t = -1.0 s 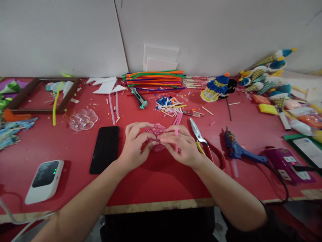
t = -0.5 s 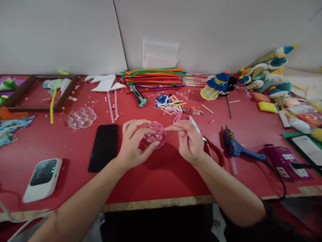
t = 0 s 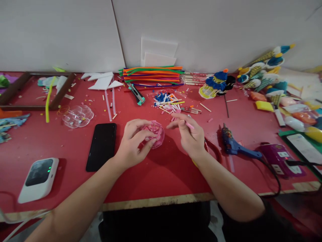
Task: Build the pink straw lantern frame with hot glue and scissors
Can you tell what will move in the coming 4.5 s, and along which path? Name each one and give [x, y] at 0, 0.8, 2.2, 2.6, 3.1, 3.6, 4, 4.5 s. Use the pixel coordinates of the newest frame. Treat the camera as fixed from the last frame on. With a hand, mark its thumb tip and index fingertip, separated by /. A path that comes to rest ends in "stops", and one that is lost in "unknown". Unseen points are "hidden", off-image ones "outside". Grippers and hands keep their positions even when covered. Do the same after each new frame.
pink straw lantern frame: [153, 134] [153, 137] [160, 145] stops
short pink straw piece: [189, 125] [182, 117] [165, 126] [166, 127] [161, 134] [161, 133] [162, 135] [162, 139]
left hand: [153, 139]/[154, 137] [151, 144]/[151, 127] [166, 161]/[158, 126] [158, 144]/[154, 127] [151, 134]/[150, 134] [152, 135]/[149, 134] [152, 137]/[151, 137] [150, 139]/[152, 140]
right hand: [179, 122]/[170, 116] [171, 122]/[174, 124] [171, 132]/[170, 131] [174, 130]/[168, 132] [169, 136]/[169, 133] [169, 137]/[169, 138] [170, 139]/[170, 140] [174, 143]/[172, 143]

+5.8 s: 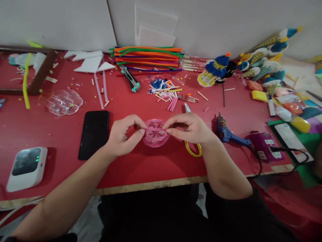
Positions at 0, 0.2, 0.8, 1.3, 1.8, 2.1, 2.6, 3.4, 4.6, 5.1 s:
pink straw lantern frame: [155, 133] [155, 133] [155, 133] [155, 133] [155, 133] [155, 133] [153, 130] [150, 131] [140, 119] [146, 124]
short pink straw piece: [156, 130] [156, 130] [156, 130] [156, 130] [156, 130] [156, 130] [164, 116] [161, 114] stops
blue hot glue gun: [225, 132] [225, 132] [225, 132] [225, 132] [225, 132] [225, 132] [225, 132] [224, 131] [206, 112] [199, 130]
left hand: [144, 129]/[145, 131] [144, 130]/[147, 133] [144, 136]/[156, 134] [141, 134]/[150, 133] [139, 129]/[146, 132] [139, 129]/[146, 130] [157, 145]/[151, 111] [156, 156]/[148, 105] [153, 145]/[137, 105] [155, 142]/[146, 112]
right hand: [166, 132]/[163, 132] [167, 131]/[162, 133] [168, 130]/[161, 132] [168, 131]/[161, 133] [168, 131]/[162, 133] [168, 130]/[162, 133] [171, 119]/[167, 120] [225, 124]/[221, 125] [199, 115]/[198, 111] [192, 130]/[185, 121]

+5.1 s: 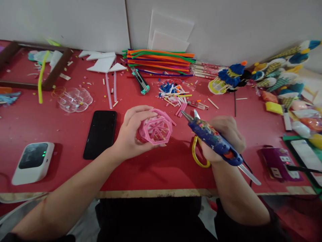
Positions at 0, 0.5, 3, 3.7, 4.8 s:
blue hot glue gun: [214, 140] [201, 148] hidden [199, 144] [198, 144]
left hand: [163, 147]/[157, 116] [165, 144]/[160, 115] [163, 139]/[159, 113] [164, 140]/[165, 118] [164, 140]/[163, 119]
right hand: [203, 138]/[196, 129] [202, 158]/[189, 132] unknown

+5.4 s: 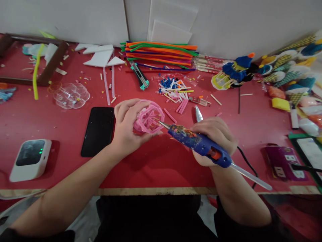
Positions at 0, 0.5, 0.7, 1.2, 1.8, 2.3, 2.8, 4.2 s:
pink straw lantern frame: [148, 118] [148, 114] [147, 112] [147, 112] [147, 112] [147, 112] [146, 113] [156, 129]
blue hot glue gun: [199, 144] [200, 144] [200, 142] [200, 141] [200, 141] [200, 141] [206, 139] [241, 142]
left hand: [160, 133]/[149, 106] [158, 128]/[147, 102] [156, 126]/[145, 101] [155, 126]/[145, 101] [156, 126]/[143, 101] [156, 126]/[144, 101] [157, 128]/[142, 99] [162, 151]/[154, 108]
right hand: [194, 139]/[191, 136] [195, 139]/[191, 137] [196, 138]/[192, 137] [195, 139]/[193, 137] [195, 139]/[193, 137] [196, 139]/[194, 138] [200, 140]/[197, 131] [199, 120]/[192, 115]

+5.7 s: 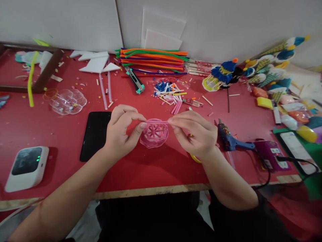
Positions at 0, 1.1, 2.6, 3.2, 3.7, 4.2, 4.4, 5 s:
left hand: [145, 122]/[145, 123] [146, 122]/[144, 124] [147, 122]/[144, 125] [145, 124]/[142, 128] [144, 123]/[142, 129] stops
right hand: [176, 125]/[164, 126] [174, 126]/[174, 127] [171, 128]/[170, 131] [171, 131]/[171, 133] [173, 129]/[175, 136] [171, 131]/[174, 137] stops

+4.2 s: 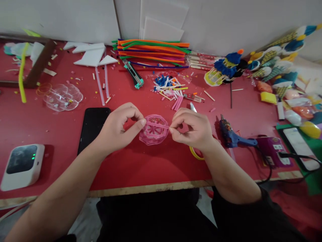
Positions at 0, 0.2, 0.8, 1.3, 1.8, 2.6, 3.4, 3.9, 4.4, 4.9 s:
left hand: [143, 121]/[141, 126] [143, 121]/[141, 126] [143, 120]/[141, 127] [143, 121]/[142, 128] [143, 121]/[142, 128] [143, 119]/[142, 119] [144, 121]/[141, 119] [149, 139]/[156, 113] [140, 126]/[149, 114] [153, 139]/[156, 107]
right hand: [171, 128]/[174, 134] [170, 128]/[173, 133] [169, 129]/[173, 133] [170, 129]/[173, 133] [171, 129]/[173, 133] [172, 126]/[175, 130] [168, 127]/[172, 134] [165, 136]/[175, 139] [169, 119]/[165, 122] [157, 153]/[166, 103]

